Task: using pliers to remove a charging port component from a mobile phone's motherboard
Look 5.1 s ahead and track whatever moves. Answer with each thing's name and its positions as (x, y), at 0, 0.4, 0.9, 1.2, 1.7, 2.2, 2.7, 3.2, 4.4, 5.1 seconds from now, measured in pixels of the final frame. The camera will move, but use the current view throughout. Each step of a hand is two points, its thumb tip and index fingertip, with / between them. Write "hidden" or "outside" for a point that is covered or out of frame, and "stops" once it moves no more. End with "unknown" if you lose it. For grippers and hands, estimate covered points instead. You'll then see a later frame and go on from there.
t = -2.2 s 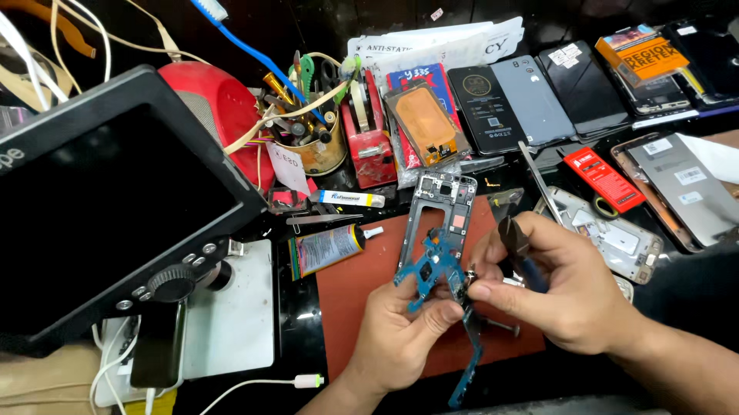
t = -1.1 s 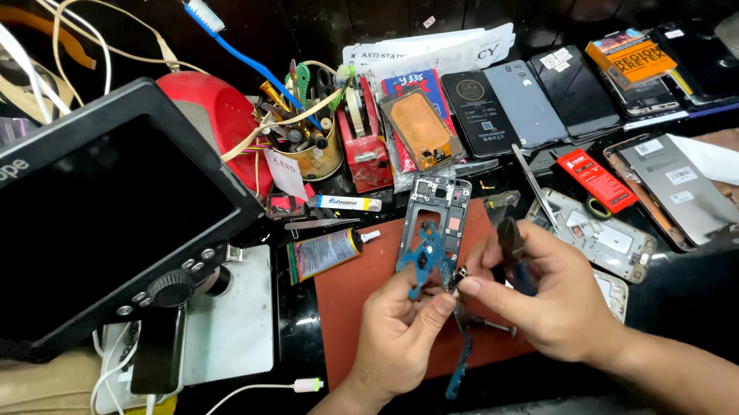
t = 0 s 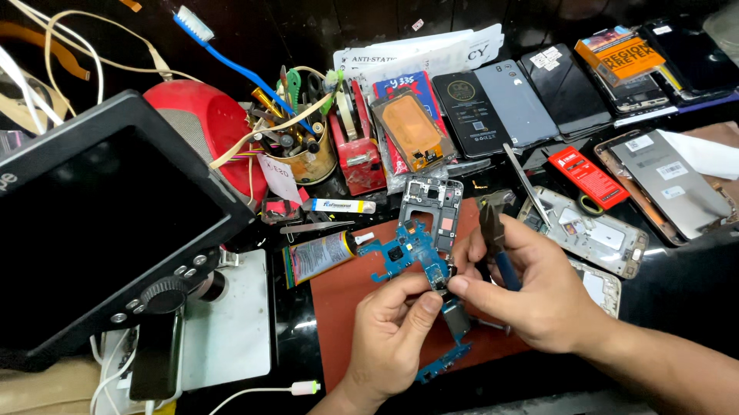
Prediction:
blue phone motherboard: (442, 290) (445, 289) (444, 290) (446, 294) (445, 293) (443, 293) (437, 293) (430, 278) (413, 288) (411, 284)
blue-handled cutting pliers: (499, 249) (499, 244) (500, 243) (504, 250) (504, 250) (501, 249) (499, 266) (491, 292) (469, 350) (461, 373)
left hand: (438, 296)/(444, 292) (438, 296)/(443, 298) (441, 300)/(446, 284) (446, 300)/(450, 277) (443, 300)/(452, 275) (440, 299)/(449, 280) (432, 293)/(443, 287) (434, 292)/(435, 298) (421, 302)/(425, 292) (420, 300)/(415, 292)
right hand: (455, 282)/(479, 265) (456, 284)/(478, 260) (458, 286)/(477, 257) (459, 290)/(482, 265) (460, 287)/(486, 264) (459, 285)/(480, 264) (469, 283)/(469, 262) (451, 300)/(468, 285) (450, 318)/(456, 316) (465, 357)/(446, 329)

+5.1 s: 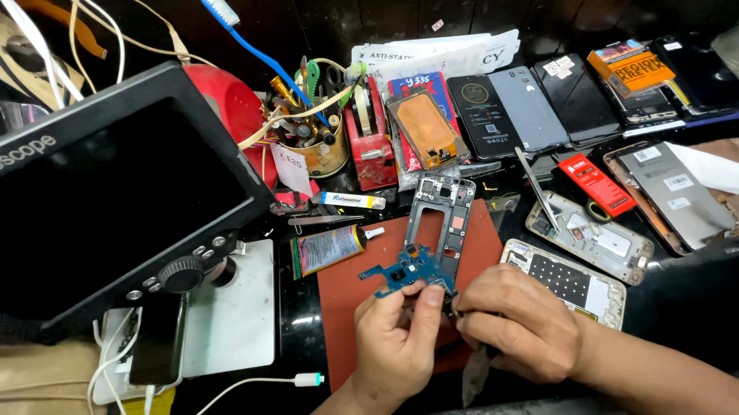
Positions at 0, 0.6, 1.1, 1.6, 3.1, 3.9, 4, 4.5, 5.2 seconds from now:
blue phone motherboard: (427, 278) (423, 272) (421, 276) (450, 279) (452, 305) (453, 322) (447, 323) (423, 330) (427, 313)
blue-handled cutting pliers: (478, 367) (479, 338) (471, 366) (518, 281) (505, 372) (502, 314) (504, 306) (492, 281) (534, 268)
left hand: (435, 294)/(429, 287) (430, 289)/(423, 278) (428, 294)/(423, 282) (427, 304)/(462, 322) (458, 337)/(463, 311) (455, 345)/(462, 328) (444, 341)/(460, 315) (421, 353)/(437, 323) (425, 331)/(438, 301)
right hand: (483, 351)/(462, 324) (458, 309)/(461, 298) (480, 340)/(458, 316) (481, 286)/(478, 277) (482, 344)/(473, 330) (480, 316)/(475, 321) (478, 318)/(472, 317) (476, 297)/(468, 277) (517, 282)/(488, 259)

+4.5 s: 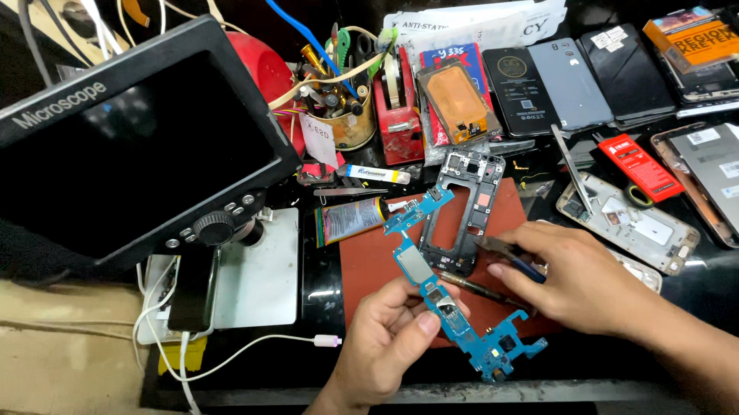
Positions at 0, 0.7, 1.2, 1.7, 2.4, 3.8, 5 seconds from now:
blue phone motherboard: (439, 297) (444, 281) (442, 254) (444, 260) (431, 256) (457, 264) (458, 271)
blue-handled cutting pliers: (514, 258) (560, 246) (566, 236) (571, 247) (564, 252) (508, 280) (502, 280)
left hand: (435, 318)/(453, 292) (440, 298)/(456, 271) (452, 265)/(451, 241) (452, 265)/(449, 244) (423, 261)/(427, 239) (455, 270)/(466, 250) (451, 272)/(467, 261)
right hand: (496, 273)/(490, 254) (539, 259)/(511, 236) (539, 249)/(526, 267) (538, 257)/(529, 266) (535, 254)/(521, 235) (498, 285)/(486, 245) (499, 286)/(477, 254)

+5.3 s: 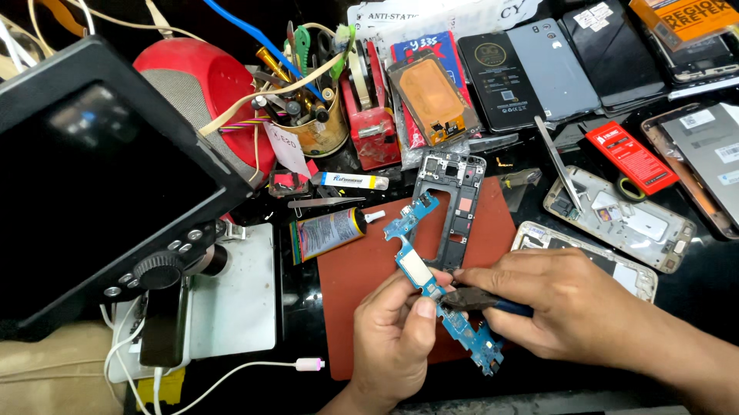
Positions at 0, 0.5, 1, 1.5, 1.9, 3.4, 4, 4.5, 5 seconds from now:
blue-handled cutting pliers: (485, 301) (523, 271) (521, 276) (492, 299) (492, 301) (495, 298) (487, 296) stops
right hand: (483, 305)/(452, 276) (507, 275)/(482, 244) (511, 277)/(508, 252) (489, 310)/(482, 274) (489, 314)/(485, 281) (490, 318)/(473, 304) (478, 317)/(475, 314) (485, 307)/(479, 270) (487, 302)/(487, 281)

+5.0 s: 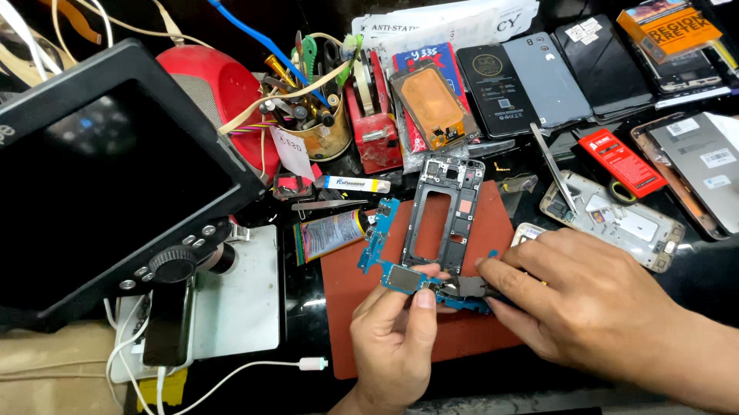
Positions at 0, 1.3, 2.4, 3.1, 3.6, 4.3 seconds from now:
blue-handled cutting pliers: (485, 289) (488, 281) (514, 268) (527, 255) (522, 258) (517, 267)
left hand: (425, 293)/(440, 275) (418, 290)/(434, 274) (418, 284)/(436, 264) (412, 290)/(429, 259) (444, 305)/(425, 242) (442, 302)/(429, 242)
right hand: (489, 296)/(488, 275) (480, 298)/(469, 292) (504, 296)/(503, 271) (497, 277)/(507, 271) (497, 281)/(504, 276) (494, 288)/(499, 286)

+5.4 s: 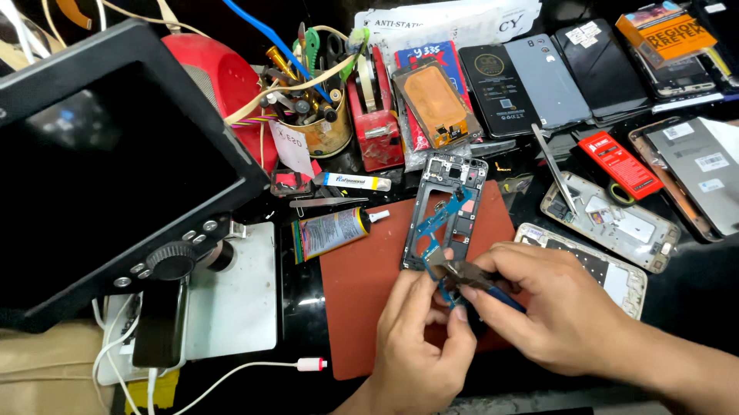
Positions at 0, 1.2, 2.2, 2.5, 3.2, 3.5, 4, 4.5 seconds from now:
blue phone motherboard: (439, 263) (427, 278) (350, 293) (363, 287) (347, 283) stops
blue-handled cutting pliers: (478, 281) (514, 209) (510, 257) (466, 293) (529, 216) (524, 193) (503, 203) (526, 185)
small precision screwdriver: (476, 301) (476, 301) (476, 301) (479, 320) (453, 347) stops
left hand: (457, 309)/(448, 252) (443, 306)/(432, 249) (346, 317)/(328, 271) (357, 308)/(334, 266) (303, 316)/(303, 287) (364, 361)/(365, 341) (379, 372)/(380, 348) (474, 259)/(472, 262)
right hand: (469, 293)/(473, 294) (515, 223)/(506, 211) (495, 269)/(490, 256) (476, 299)/(459, 286) (514, 223)/(511, 207) (518, 207)/(512, 184) (492, 218)/(501, 202) (521, 200)/(522, 192)

